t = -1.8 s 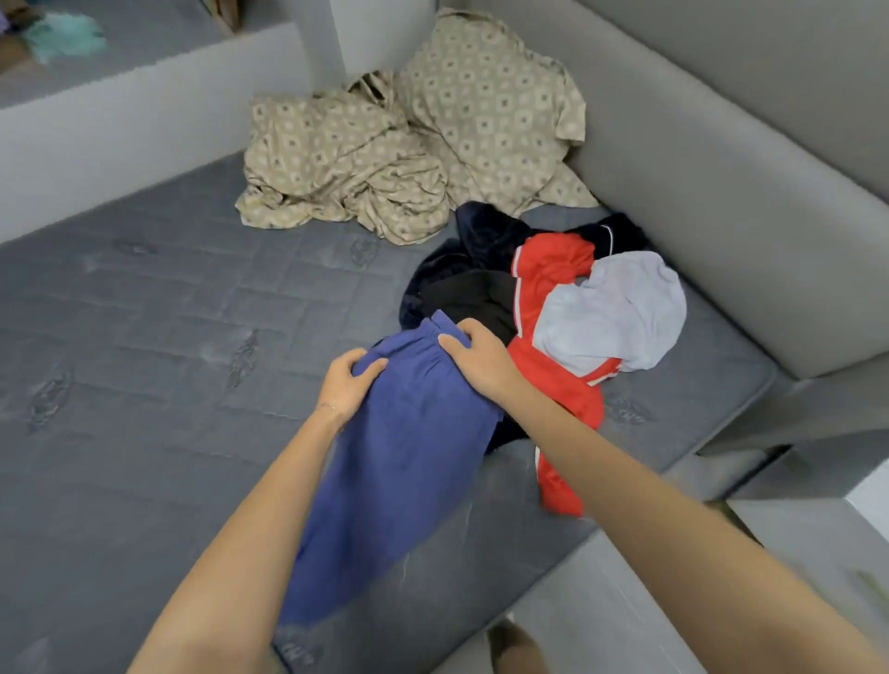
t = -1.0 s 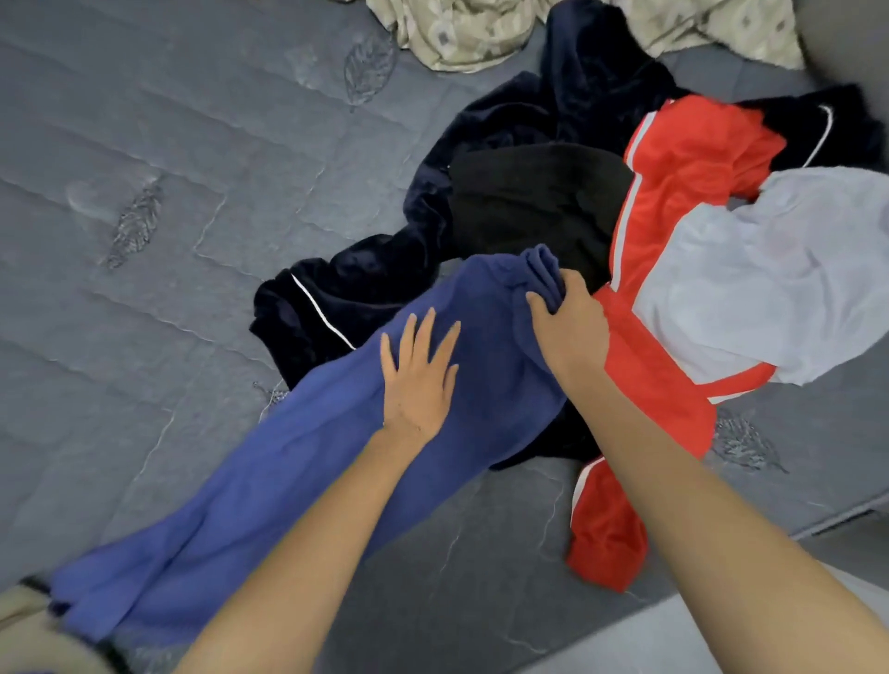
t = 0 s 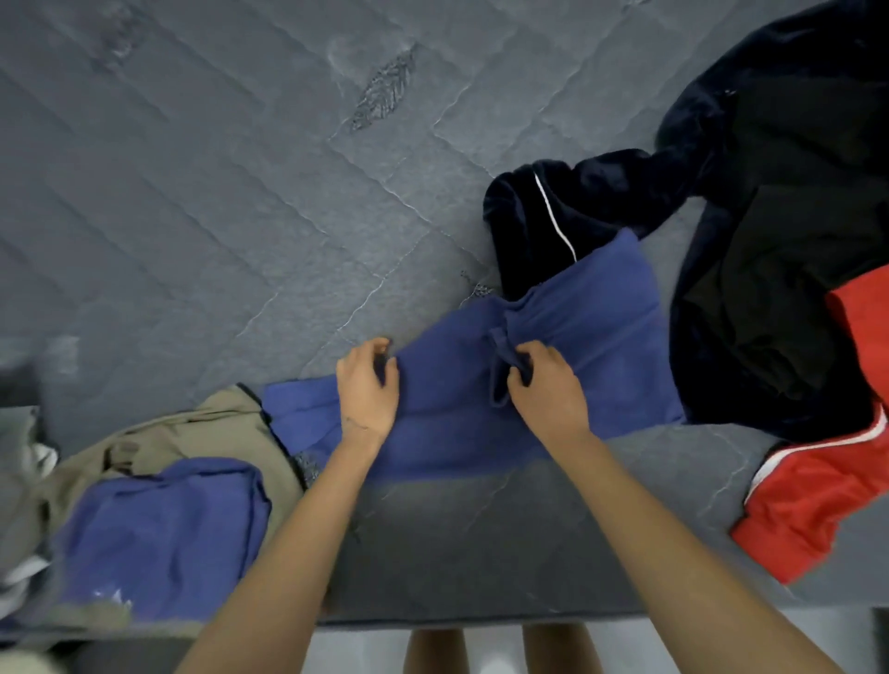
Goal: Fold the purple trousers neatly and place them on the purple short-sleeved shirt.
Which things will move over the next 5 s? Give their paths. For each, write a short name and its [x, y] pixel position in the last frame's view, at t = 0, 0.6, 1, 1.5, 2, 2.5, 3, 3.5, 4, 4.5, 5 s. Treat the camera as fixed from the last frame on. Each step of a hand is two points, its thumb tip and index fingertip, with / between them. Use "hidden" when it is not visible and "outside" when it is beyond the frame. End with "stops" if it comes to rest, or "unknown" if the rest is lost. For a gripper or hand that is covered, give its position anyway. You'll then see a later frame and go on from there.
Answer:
purple trousers: [479, 396] [490, 379] [469, 407] [455, 389] [480, 376] [443, 383] [457, 380] [439, 387] [414, 394] [399, 366] [414, 384]
left hand: [392, 361]/[388, 351] [304, 399]/[299, 386] [288, 384]/[276, 394] [291, 349]/[277, 356] [259, 367]/[258, 377] [338, 393]/[321, 361] [534, 340]/[515, 347] [382, 353]/[376, 376] [305, 385]/[270, 378] [452, 397]/[447, 363] [539, 433]/[551, 432]
right hand: [517, 369]/[520, 356] [400, 374]/[397, 336] [403, 341]/[407, 343] [405, 307]/[416, 287] [410, 377]/[415, 332] [451, 373]/[453, 339] [549, 343]/[551, 303] [479, 345]/[499, 297] [481, 344]/[516, 298] [514, 338]/[525, 335] [517, 296]/[520, 300]

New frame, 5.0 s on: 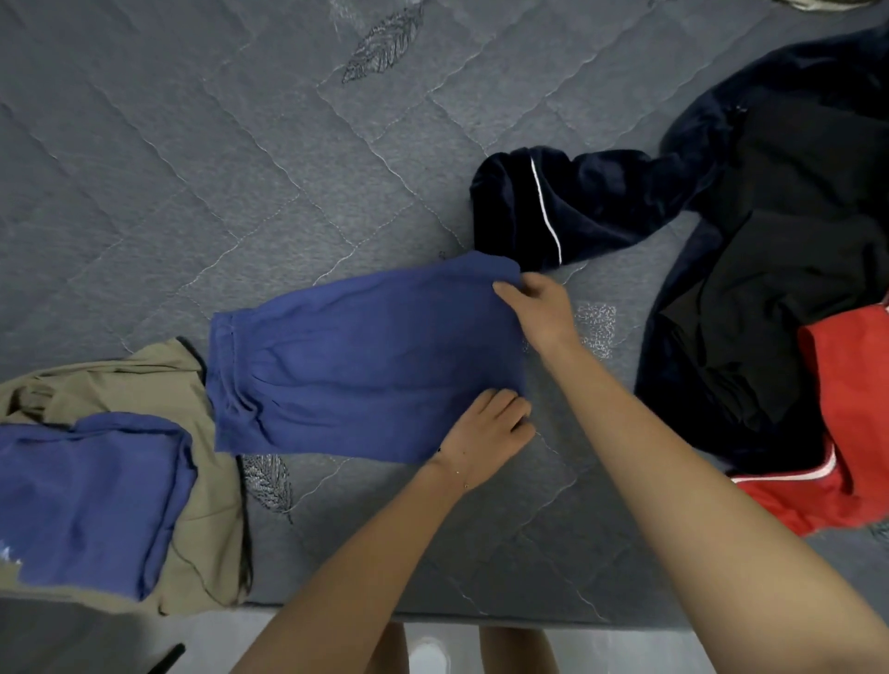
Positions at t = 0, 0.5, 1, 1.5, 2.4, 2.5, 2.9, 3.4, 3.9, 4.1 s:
purple trousers: [375, 364] [376, 376] [310, 389] [238, 398] [243, 376] [242, 370] [267, 330] [260, 340] [286, 382] [286, 394]
left hand: [499, 432]/[510, 433] [481, 480]/[496, 488] [479, 364]/[424, 354] [280, 407]/[269, 437] [233, 386]/[231, 361] [229, 365]/[230, 332] [266, 351]/[201, 352] [206, 390]/[226, 387] [247, 337]/[219, 332] [268, 322]/[242, 297]
right hand: [497, 286]/[499, 291] [510, 292]/[512, 268] [423, 313]/[432, 297] [288, 283]/[292, 272] [338, 334]/[347, 319] [353, 357]/[363, 339] [349, 331]/[400, 309] [345, 300]/[358, 293] [376, 373]/[385, 363] [380, 390]/[386, 386]

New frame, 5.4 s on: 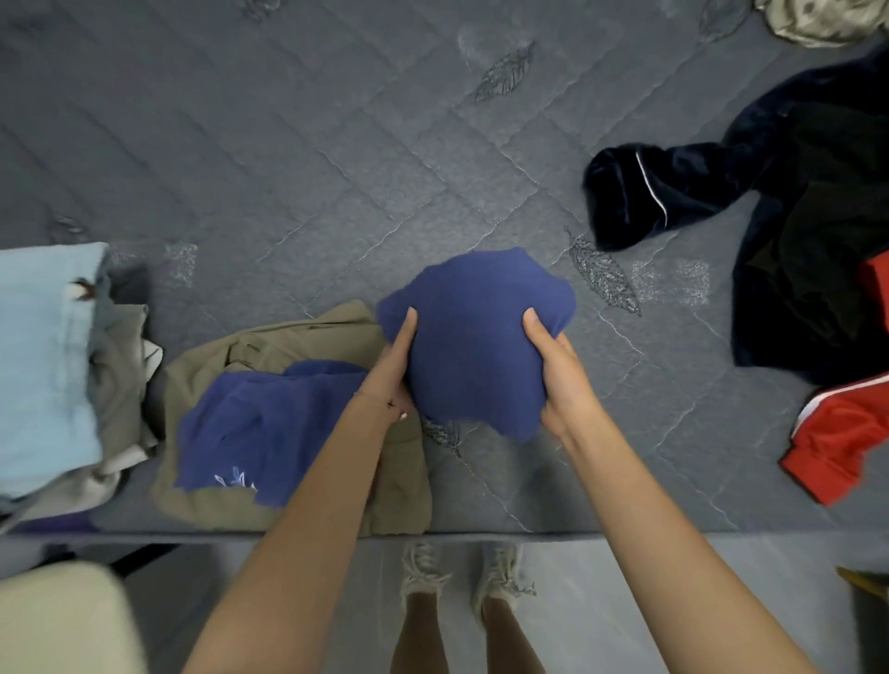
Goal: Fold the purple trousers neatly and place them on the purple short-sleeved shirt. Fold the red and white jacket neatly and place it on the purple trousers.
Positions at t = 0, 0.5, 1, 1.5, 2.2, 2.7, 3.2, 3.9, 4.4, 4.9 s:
purple trousers: [475, 338] [274, 420] [290, 439] [300, 443] [323, 417] stops
red and white jacket: [845, 431] [845, 431] [845, 431] [845, 431] [845, 431] [845, 431] [845, 431] outside outside outside
left hand: [420, 305]/[440, 319] [182, 387]/[186, 394] [212, 431]/[169, 406] [271, 450]/[257, 408] outside outside outside outside outside outside
right hand: [523, 312]/[512, 301] [343, 399]/[345, 386] [344, 429]/[384, 388] [337, 454]/[362, 388] outside outside outside outside outside outside

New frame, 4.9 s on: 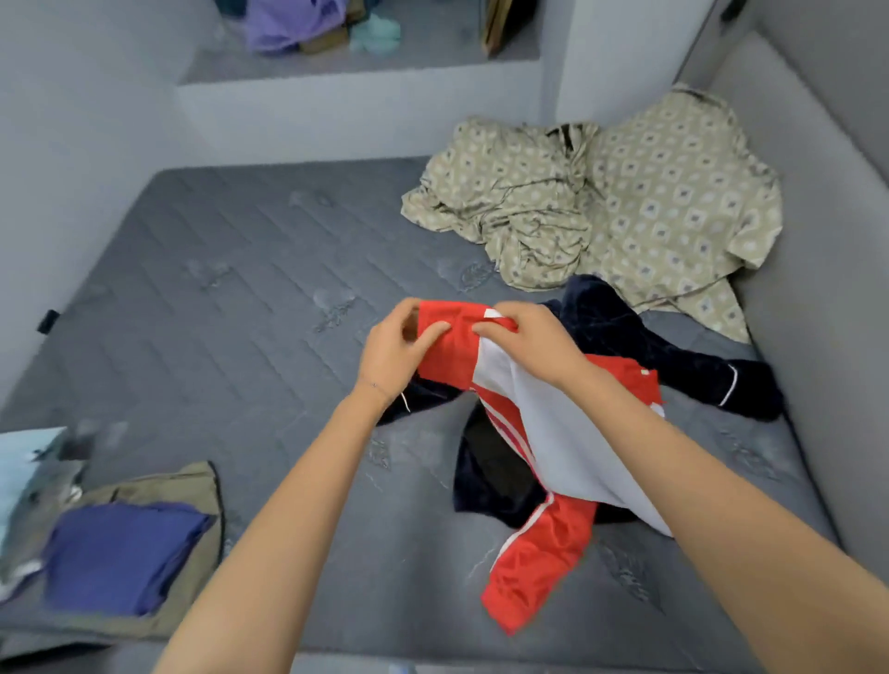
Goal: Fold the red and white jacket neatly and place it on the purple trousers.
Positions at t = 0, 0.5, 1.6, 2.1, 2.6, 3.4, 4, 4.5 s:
red and white jacket: [563, 438] [339, 407] [129, 328] [156, 333] [181, 362] [201, 349] [233, 372] [230, 377]
left hand: [447, 325]/[437, 315] [249, 346]/[256, 355] outside outside [37, 227]/[72, 224] [58, 251]/[83, 263] [63, 232]/[69, 263] outside
right hand: [471, 325]/[513, 335] [222, 223]/[244, 261] [41, 132]/[93, 182] [54, 170]/[64, 183] [14, 268]/[105, 256] [90, 250]/[89, 234] [111, 161]/[77, 154] [174, 283]/[198, 291]

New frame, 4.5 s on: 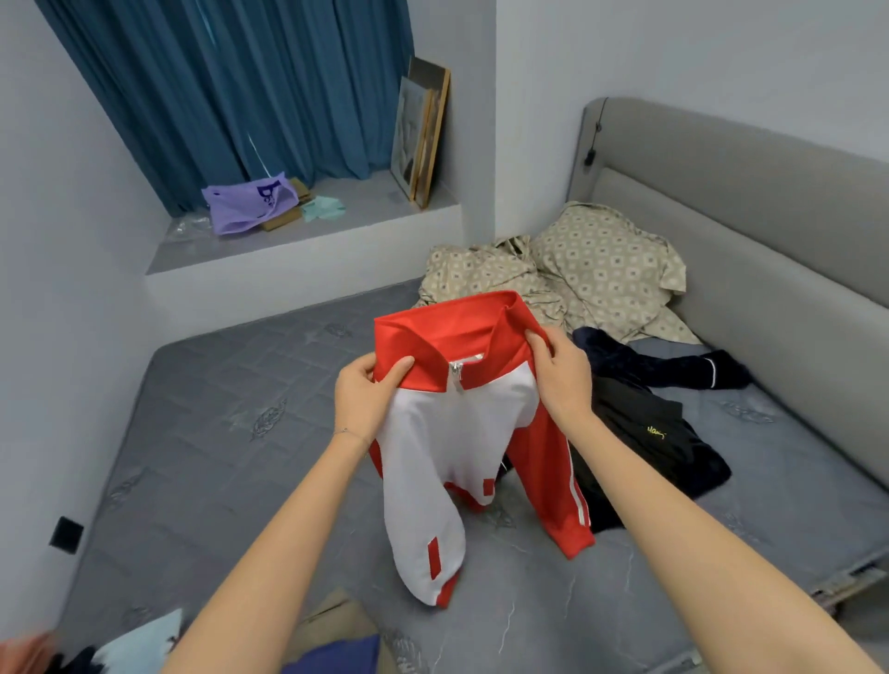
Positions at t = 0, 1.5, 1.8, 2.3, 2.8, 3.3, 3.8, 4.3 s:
red and white jacket: [458, 438] [441, 527] [438, 522] [437, 528] [430, 515] [425, 517] [417, 520] [403, 515]
left hand: [410, 358]/[395, 385] [380, 438]/[376, 447] [371, 450]/[364, 445] [376, 481]/[368, 472] [340, 488]/[344, 493] [330, 505]/[327, 516] [325, 551]/[328, 549] [290, 535]/[287, 541]
right hand: [533, 332]/[526, 340] [453, 415]/[457, 424] [438, 426]/[445, 417] [437, 457]/[443, 443] [356, 485]/[355, 482] [367, 483]/[365, 480] [328, 499]/[331, 499] [288, 524]/[294, 523]

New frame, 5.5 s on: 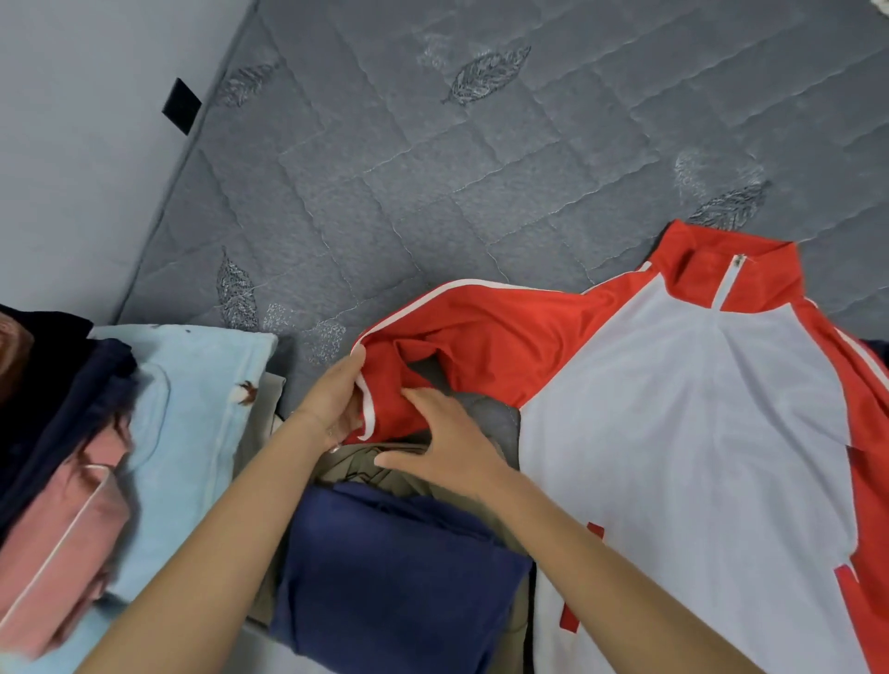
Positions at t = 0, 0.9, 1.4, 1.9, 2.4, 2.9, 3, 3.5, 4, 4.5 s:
red and white jacket: [694, 466] [729, 497] [719, 492] [728, 479] [738, 485] [771, 496] [784, 493] [845, 495] outside outside
left hand: [365, 346]/[390, 360] [510, 361]/[524, 346] [525, 346]/[506, 324] [584, 386]/[569, 390] [726, 379]/[706, 353] [821, 376]/[817, 353] outside outside outside outside
right hand: [373, 459]/[395, 391] [620, 371]/[605, 373] [682, 392]/[694, 393] [830, 354]/[837, 348] [879, 378]/outside outside outside outside outside outside

